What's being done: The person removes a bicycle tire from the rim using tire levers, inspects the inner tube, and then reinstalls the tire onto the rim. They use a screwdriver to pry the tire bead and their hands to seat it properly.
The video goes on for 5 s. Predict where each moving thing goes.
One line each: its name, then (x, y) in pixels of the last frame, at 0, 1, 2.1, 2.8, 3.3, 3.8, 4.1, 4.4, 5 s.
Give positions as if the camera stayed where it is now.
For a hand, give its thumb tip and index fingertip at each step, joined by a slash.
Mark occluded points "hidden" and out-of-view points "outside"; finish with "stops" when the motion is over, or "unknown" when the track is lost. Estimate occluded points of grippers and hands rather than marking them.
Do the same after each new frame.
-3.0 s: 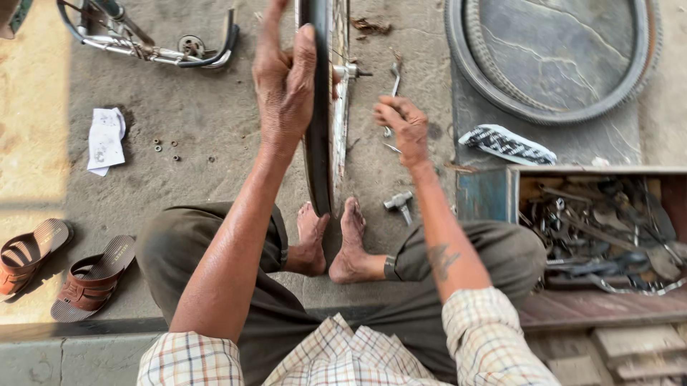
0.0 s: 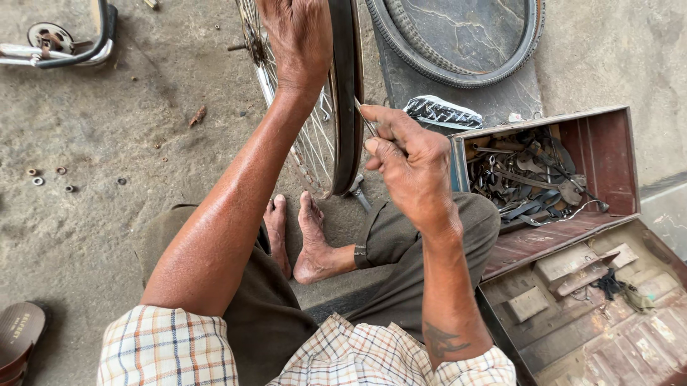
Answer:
spoked metal bicycle wheel: hidden (299, 78) (304, 89) (284, 104) (284, 99) (296, 98) (295, 88) (294, 80) (283, 71)
green-handled screwdriver: (370, 127) (346, 127) (344, 147) (336, 164) (342, 171) (340, 136) (340, 76) outside outside
right hand: (372, 139)/(364, 107) (358, 136)/(354, 129) (350, 156)/(352, 148) (338, 171)/(337, 164) (344, 176)/(344, 171) (339, 143)/(343, 141) (341, 77)/(346, 76) outside outside

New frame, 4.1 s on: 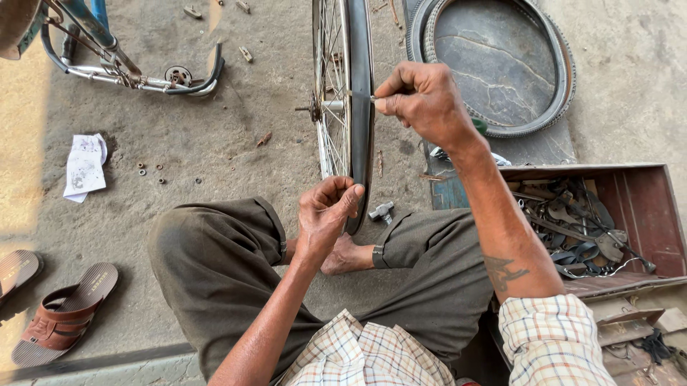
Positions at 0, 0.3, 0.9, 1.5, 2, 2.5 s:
spoked metal bicycle wheel: (345, 109) (344, 104) (337, 97) (348, 103) (340, 104) (346, 122)
green-handled screwdriver: (378, 99) (374, 42) outside (376, 3) (391, 76) (385, 230)
right hand: (379, 99)/(383, 99) (376, 40)/(380, 40) outside (383, 8)/(382, 7) (408, 68)/(404, 66) (373, 196)/(366, 192)

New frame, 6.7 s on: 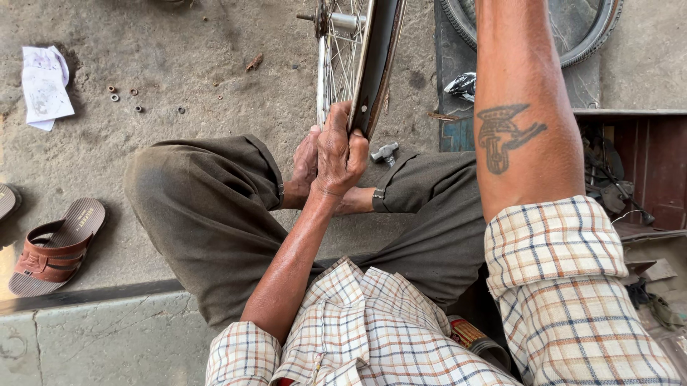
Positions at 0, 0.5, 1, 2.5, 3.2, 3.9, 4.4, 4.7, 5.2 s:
spoked metal bicycle wheel: (354, 43) (354, 29) (338, 32) (265, 24) (286, 91) (315, 75) (321, 78) (324, 83) (326, 85)
left hand: (355, 131)/(356, 109) (354, 120)/(350, 114) (337, 130)/(335, 98) outside (293, 192)/(295, 195) (350, 163)/(355, 175) (182, 11)/(207, 36) (148, 63)/(151, 66) (263, 199)/(257, 193)

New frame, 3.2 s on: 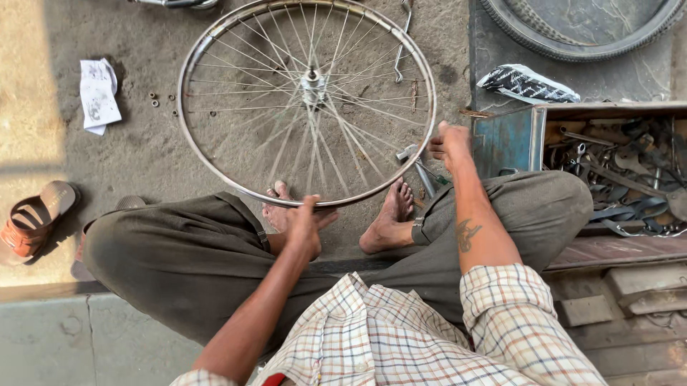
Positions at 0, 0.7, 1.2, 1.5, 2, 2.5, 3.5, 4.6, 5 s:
spoked metal bicycle wheel: (310, 91) (341, 73) (348, 76) (350, 81) (351, 83) (351, 83) (347, 86) (325, 47) (325, 47)
black bicycle tire: (585, 11) (585, 11) (585, 11) (585, 11) (585, 11) (585, 11) (585, 11) outside outside
blue bicycle frame with handlebars: (177, 3) (177, 3) (177, 3) (177, 3) (177, 3) outside outside outside outside
left hand: (316, 193)/(318, 196) (374, 164)/(379, 175) (205, 21)/(228, 43) (178, 72)/(181, 74) (289, 198)/(284, 192) (279, 183)/(273, 176) outside (226, 86)/(202, 58) (242, 98)/(222, 70)
right hand: (434, 124)/(432, 129) (414, 144)/(412, 146) (409, 140)/(409, 145) (413, 120)/(425, 105) outside outside (429, 145)/(431, 148) (494, 22)/(509, 12) (486, 40)/(514, 17)

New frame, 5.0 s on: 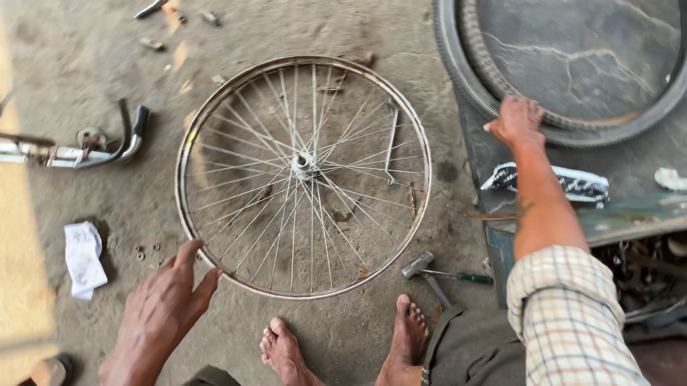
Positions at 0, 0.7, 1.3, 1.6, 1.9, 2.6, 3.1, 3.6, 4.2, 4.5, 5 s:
black bicycle tire: (569, 38) outside (481, 192) (430, 181) (433, 143) (413, 189) (320, 241) (364, 151) (290, 144) (264, 159) (282, 174)
left hand: (215, 273)/(192, 242) (333, 259)/(315, 220) (379, 312)/(418, 292) (337, 284)/(372, 279) (217, 176)/(281, 182) (203, 196)/(243, 208) (195, 329)/(133, 250) (166, 294)/(122, 264) (90, 252)/(33, 235) (65, 236)/(34, 216) (101, 173)/(99, 138)

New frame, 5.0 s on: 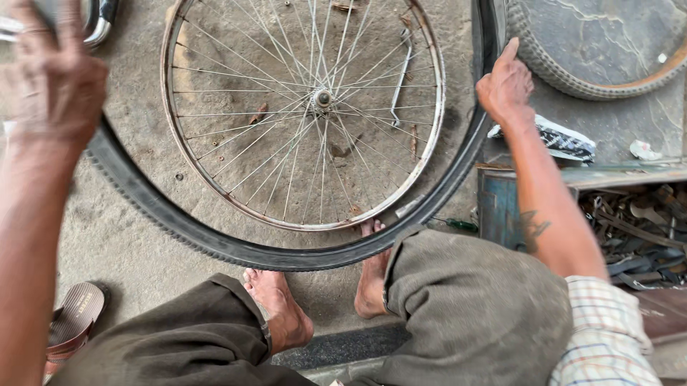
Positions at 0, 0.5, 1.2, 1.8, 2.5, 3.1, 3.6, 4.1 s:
spoked metal bicycle wheel: (313, 102) (313, 102) (313, 102) (313, 102) (313, 102) (308, 99) (301, 55) (295, 66)
black bicycle tire: (284, 91) (299, 94) (303, 96) (294, 90) (302, 97) (286, 91) (283, 56) (279, 61)
left hand: (69, 44)/outside (136, 68)/(152, 20) (144, 71)/(163, 31) (136, 63)/(147, 21) (153, 90)/(165, 51) (162, 104)/(120, 79) (157, 58)/(155, 59) unknown
right hand: (487, 73)/(520, 36) (459, 66)/(483, 32) (459, 77)/(474, 55) (460, 81)/(471, 63) (459, 83)/(472, 60) (438, 124)/(444, 118) (440, 81)/(448, 73) (440, 83)/(446, 76)

